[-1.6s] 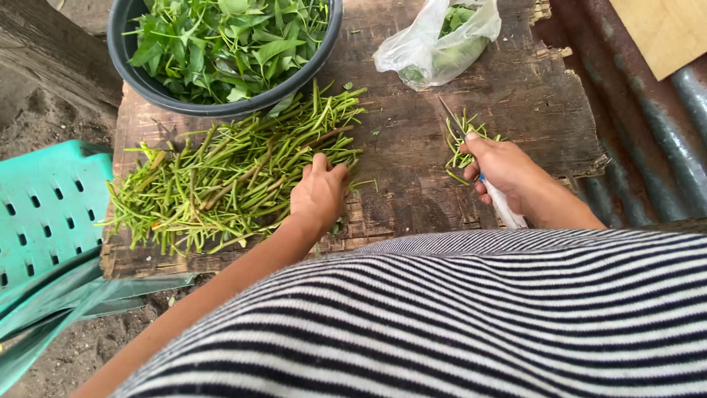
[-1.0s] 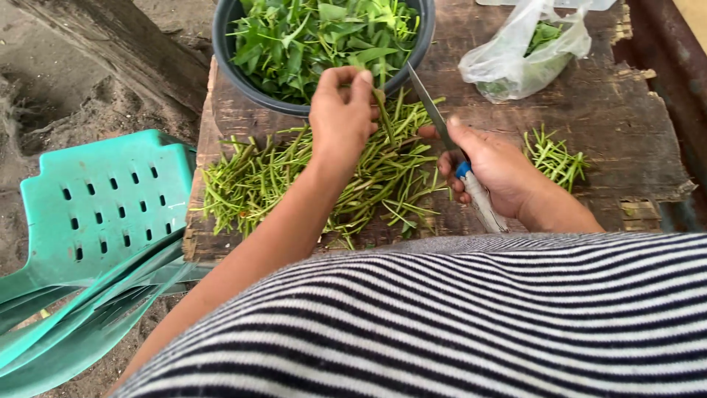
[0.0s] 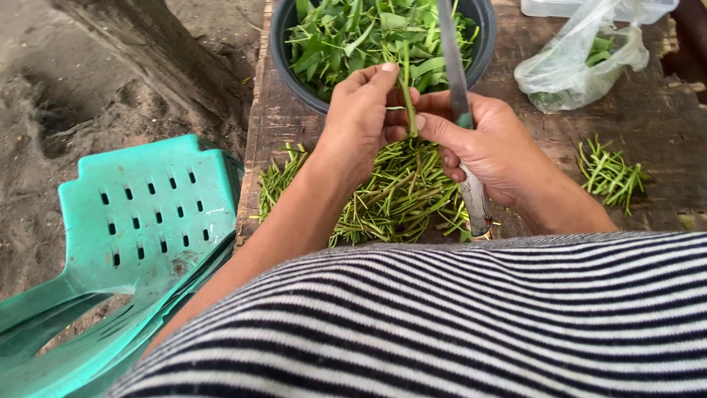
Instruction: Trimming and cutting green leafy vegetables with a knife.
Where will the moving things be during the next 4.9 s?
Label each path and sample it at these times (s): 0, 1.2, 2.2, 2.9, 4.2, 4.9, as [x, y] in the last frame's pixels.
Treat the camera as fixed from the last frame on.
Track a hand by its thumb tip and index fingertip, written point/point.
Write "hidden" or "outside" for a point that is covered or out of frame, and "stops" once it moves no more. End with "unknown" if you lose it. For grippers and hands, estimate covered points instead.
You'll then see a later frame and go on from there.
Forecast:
knife with white and blue handle: [464, 116] [430, 127] [441, 128] [433, 107] [424, 94] [460, 97]
green vegetable stem: [408, 91] [399, 71] [392, 45] [415, 45] [409, 54] [445, 60]
left hand: [386, 63]/[394, 74] [395, 64]/[409, 65] [383, 31]/[398, 35] [405, 31]/[428, 18] [383, 8]/[420, 46] [419, 24]/[461, 45]
right hand: [419, 119]/[413, 112] [438, 148]/[412, 100] [441, 147]/[425, 79] [439, 128]/[426, 71] [433, 119]/[418, 66] [468, 116]/[457, 68]

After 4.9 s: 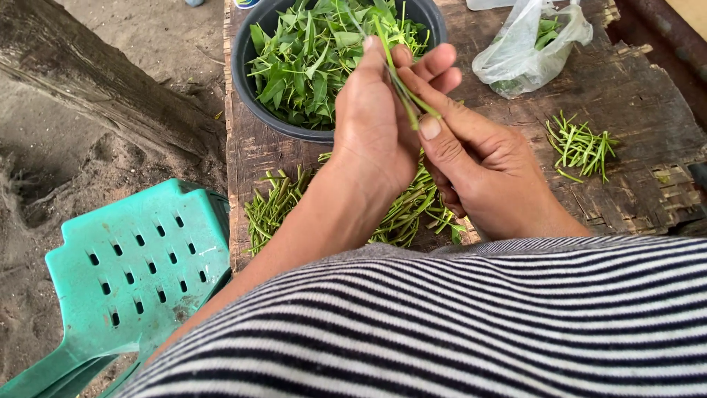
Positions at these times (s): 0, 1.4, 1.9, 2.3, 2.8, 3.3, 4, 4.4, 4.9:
knife with white and blue handle: [413, 111] [513, 62] [616, 75] [668, 85] outside outside [621, 198] [654, 183] [660, 177]
green vegetable stem: [395, 75] [500, 62] [598, 36] [629, 68] [658, 91] [667, 108] [599, 180] [593, 169] [604, 166]
left hand: [365, 45]/[407, 59] [433, 40]/[502, 29] [587, 61]/[582, 64] [624, 80]/[614, 88] [641, 104]/[635, 119] [624, 121]/[633, 136] [596, 184]/[584, 184] [602, 165]/[586, 168] [600, 175]/[598, 159]
right hand: [424, 128]/[406, 83] [529, 98]/[514, 49] [613, 99]/[612, 44] [655, 100]/[659, 49] outside outside/[682, 142] [619, 181]/[594, 188] [644, 158]/[632, 173] [653, 145]/[636, 174]

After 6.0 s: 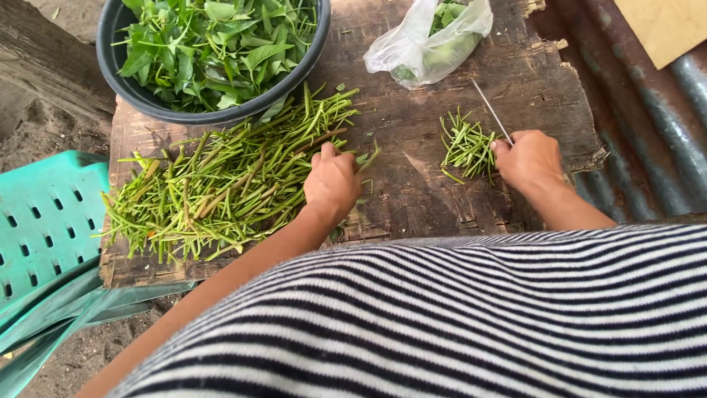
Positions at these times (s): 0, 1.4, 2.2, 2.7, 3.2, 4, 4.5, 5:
knife with white and blue handle: [511, 144] [378, 201] [218, 98] [46, 140] outside outside outside outside
thick green vegetable stem: hidden [353, 192] [145, 76] [58, 52] [10, 54] outside outside outside
left hand: [350, 180]/[348, 175] [246, 128]/[236, 125] [145, 74]/[169, 74] [56, 55]/[81, 54] outside/[11, 41] outside outside outside
right hand: [493, 144]/[507, 151] [354, 209]/[363, 207] [148, 86]/[182, 91] [38, 156]/[7, 95] outside outside outside outside

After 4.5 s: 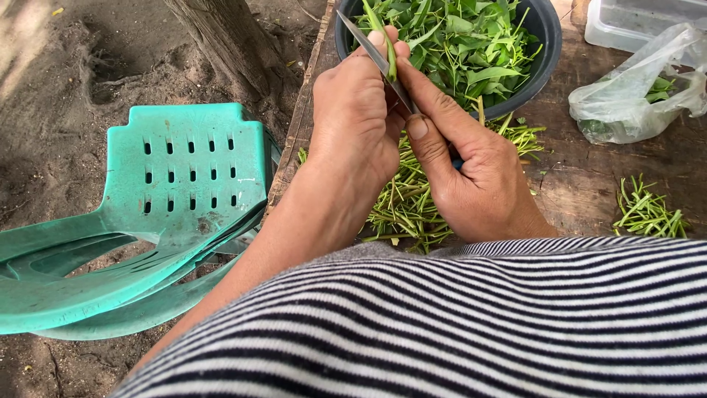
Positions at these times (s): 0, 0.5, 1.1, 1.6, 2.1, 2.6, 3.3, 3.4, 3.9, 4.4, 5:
knife with white and blue handle: [418, 113] [419, 101] [417, 101] [424, 104] [428, 112] [431, 115] [485, 104] [515, 109] [563, 127] [641, 237] outside
thick green vegetable stem: [383, 39] [385, 47] [393, 59] [401, 70] [407, 79] [414, 87] [462, 83] [489, 84] [534, 101] [592, 135] [692, 189]
left hand: [376, 34]/[393, 30] [359, 21]/[387, 38] [367, 4]/[393, 28] [388, 21]/[400, 50] [393, 39]/[410, 62] [400, 52]/[422, 73] [444, 56]/[453, 81] [444, 58]/[478, 88] [518, 117]/[513, 121] [564, 152]/[564, 158] [664, 200]/[663, 217]
right hand: [410, 127]/[403, 65] [419, 114]/[410, 60] [415, 122]/[408, 61] [417, 118]/[414, 50] [420, 126]/[420, 72] [425, 131]/[425, 81] [466, 123]/[473, 65] [492, 122]/[507, 65] [543, 134]/[584, 74] [626, 165]/[634, 144] outside/[681, 209]

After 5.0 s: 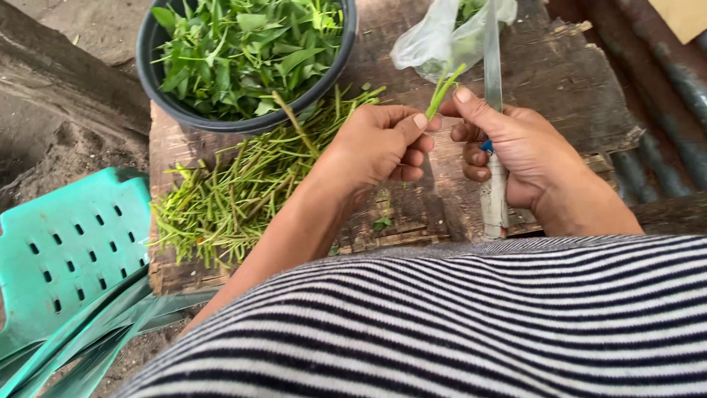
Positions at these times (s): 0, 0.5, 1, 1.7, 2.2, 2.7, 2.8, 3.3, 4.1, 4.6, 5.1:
knife with white and blue handle: [493, 122] [538, 140] [551, 128] [515, 81] [435, 100] [304, 124] [286, 129] [234, 158] [219, 154] [220, 151] [230, 148]
thick green vegetable stem: [441, 93] [470, 119] [450, 120] [444, 52] [371, 51] [249, 76] [231, 84] [191, 109] [182, 116] [191, 117] [199, 117]
left hand: [422, 114]/[437, 128] [462, 129]/[470, 144] [459, 126]/[454, 136] [449, 65]/[440, 62] [365, 65]/[364, 51] [238, 90]/[245, 75] [220, 95]/[230, 80] [186, 132]/[199, 112] [139, 108]/[163, 113] [163, 106]/[173, 118] [166, 106]/[183, 112]
right hand: [461, 94]/[445, 114] [512, 117]/[507, 129] [519, 126]/[519, 130] [528, 85]/[491, 64] [443, 108]/[402, 75] [306, 137]/[272, 95] [289, 144]/[256, 102] [237, 174]/[209, 137] [219, 167]/[188, 138] [219, 162]/[189, 129] [219, 157]/[196, 114]

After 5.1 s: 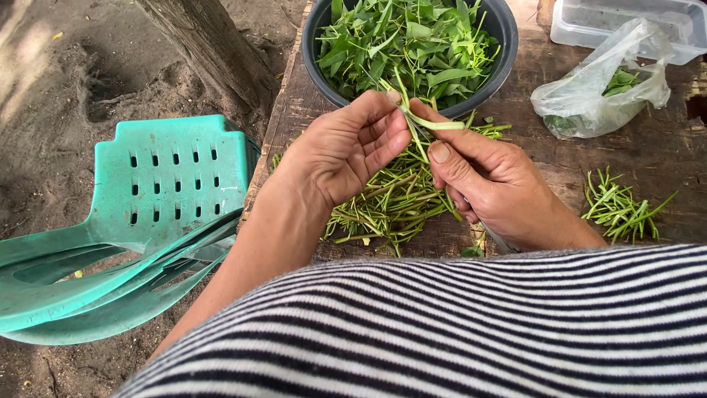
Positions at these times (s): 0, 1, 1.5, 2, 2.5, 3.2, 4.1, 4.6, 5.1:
knife with white and blue handle: [440, 149] [435, 146] [454, 152] [573, 205] [675, 267] outside [573, 220] [523, 203] [467, 188]
thick green vegetable stem: [408, 113] [413, 122] [441, 122] [546, 179] [617, 241] [634, 216] hidden hidden hidden
long brownish-green stem: [433, 136] [433, 136] [433, 136] [433, 136] [433, 136] [433, 136] [443, 154] [429, 146] [426, 148]
left hand: [388, 94]/[395, 104] [390, 107]/[398, 116] [414, 125]/[428, 127] [557, 185]/[553, 182] [644, 242]/[627, 239] [652, 216]/[621, 217] [486, 193]/[471, 193] [446, 181]/[443, 183] [425, 167]/[421, 168]
right hand: [435, 154]/[415, 110] [430, 160]/[416, 119] [450, 167]/[448, 123] [564, 221]/[588, 169] [671, 270]/[671, 252] outside/[695, 252] [574, 210]/[548, 207] [494, 200]/[485, 194] [438, 180]/[439, 177]

